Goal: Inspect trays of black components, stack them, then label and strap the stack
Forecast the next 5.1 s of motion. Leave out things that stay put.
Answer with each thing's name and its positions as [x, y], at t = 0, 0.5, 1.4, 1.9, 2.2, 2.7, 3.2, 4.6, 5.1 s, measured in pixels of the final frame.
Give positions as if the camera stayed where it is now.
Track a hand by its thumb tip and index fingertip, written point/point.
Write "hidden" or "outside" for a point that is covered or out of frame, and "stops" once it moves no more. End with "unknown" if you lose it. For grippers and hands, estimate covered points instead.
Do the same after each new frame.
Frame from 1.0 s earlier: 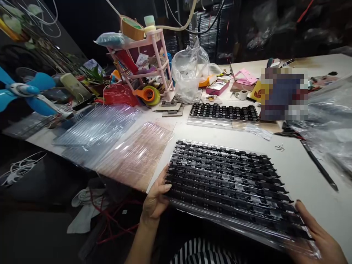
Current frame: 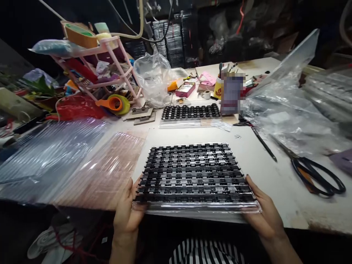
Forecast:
clear tray of black components: [193, 173] [192, 170] [193, 173] [185, 170] [186, 168] [190, 169] [188, 169] [190, 171] [193, 169]
left hand: [135, 181]/[144, 169] [130, 189]/[136, 172] [138, 186]/[140, 177] [135, 188]/[139, 172] [134, 187]/[137, 172] [136, 189]/[137, 175] [136, 190]/[136, 177] [137, 187]/[139, 176] [139, 186]/[144, 174]
right hand: [241, 178]/[233, 169] [249, 174]/[239, 164] [246, 181]/[236, 169] [244, 175]/[238, 163] [244, 176]/[239, 162] [243, 176]/[237, 164] [241, 179]/[234, 168] [247, 181]/[237, 168] [248, 182]/[240, 169]

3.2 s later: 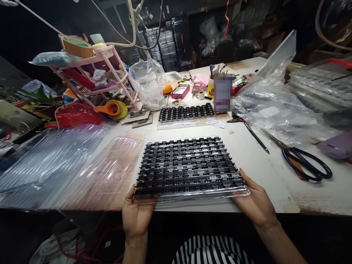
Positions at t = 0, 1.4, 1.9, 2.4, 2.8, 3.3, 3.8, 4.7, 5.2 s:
left hand: [137, 189]/[136, 176] [138, 186]/[139, 175] [140, 184]/[144, 173] [134, 188]/[140, 177] [133, 186]/[141, 173] [135, 183]/[142, 170] [136, 184]/[143, 174] [138, 184]/[148, 180] [137, 184]/[148, 180]
right hand: [237, 171]/[229, 161] [242, 173]/[232, 162] [243, 174]/[235, 163] [241, 173]/[233, 164] [238, 170]/[232, 160] [240, 171]/[233, 158] [242, 170]/[232, 162] [244, 177]/[241, 173] [244, 177]/[241, 172]

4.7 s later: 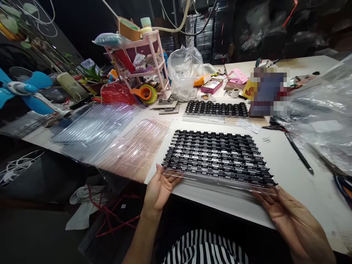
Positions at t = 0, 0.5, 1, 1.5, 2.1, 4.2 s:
clear tray of black components: [215, 155] [214, 155] [212, 152] [211, 151] [212, 153] [198, 167]
left hand: [161, 164]/[171, 163] [160, 163]/[171, 163] [159, 163]/[171, 162] [155, 162]/[170, 160] [155, 164]/[169, 159] [173, 195]/[169, 175]
right hand: [276, 188]/[272, 183] [276, 189]/[274, 183] [277, 186]/[273, 180] [280, 186]/[271, 176] [283, 187]/[274, 175] [244, 164]/[238, 156]

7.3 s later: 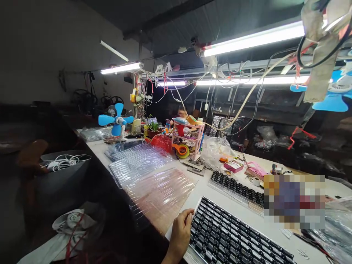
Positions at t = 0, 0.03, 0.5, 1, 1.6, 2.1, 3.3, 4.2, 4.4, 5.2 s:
clear tray of black components: [234, 241] [233, 240] [230, 234] [251, 262] [239, 251] [251, 243] [246, 237] [252, 243] [251, 247] [247, 250]
left hand: [192, 213]/[196, 211] [192, 213]/[196, 211] [189, 214]/[192, 210] [194, 214]/[194, 210] [207, 197]/[203, 193] [202, 190]/[202, 187] [194, 185]/[201, 187] [195, 183]/[202, 186] [200, 186]/[203, 188] [198, 227]/[199, 221]

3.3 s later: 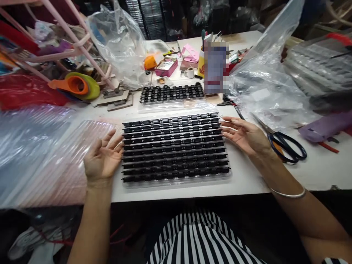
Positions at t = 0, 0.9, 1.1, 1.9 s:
clear tray of black components: [173, 149] [178, 151] [179, 153] [177, 156]
left hand: [100, 138]/[116, 131] [92, 138]/[114, 131] [102, 138]/[119, 132] [124, 179]/[125, 172]
right hand: [233, 121]/[227, 118] [233, 121]/[225, 119] [230, 123]/[224, 121] [241, 155]/[237, 151]

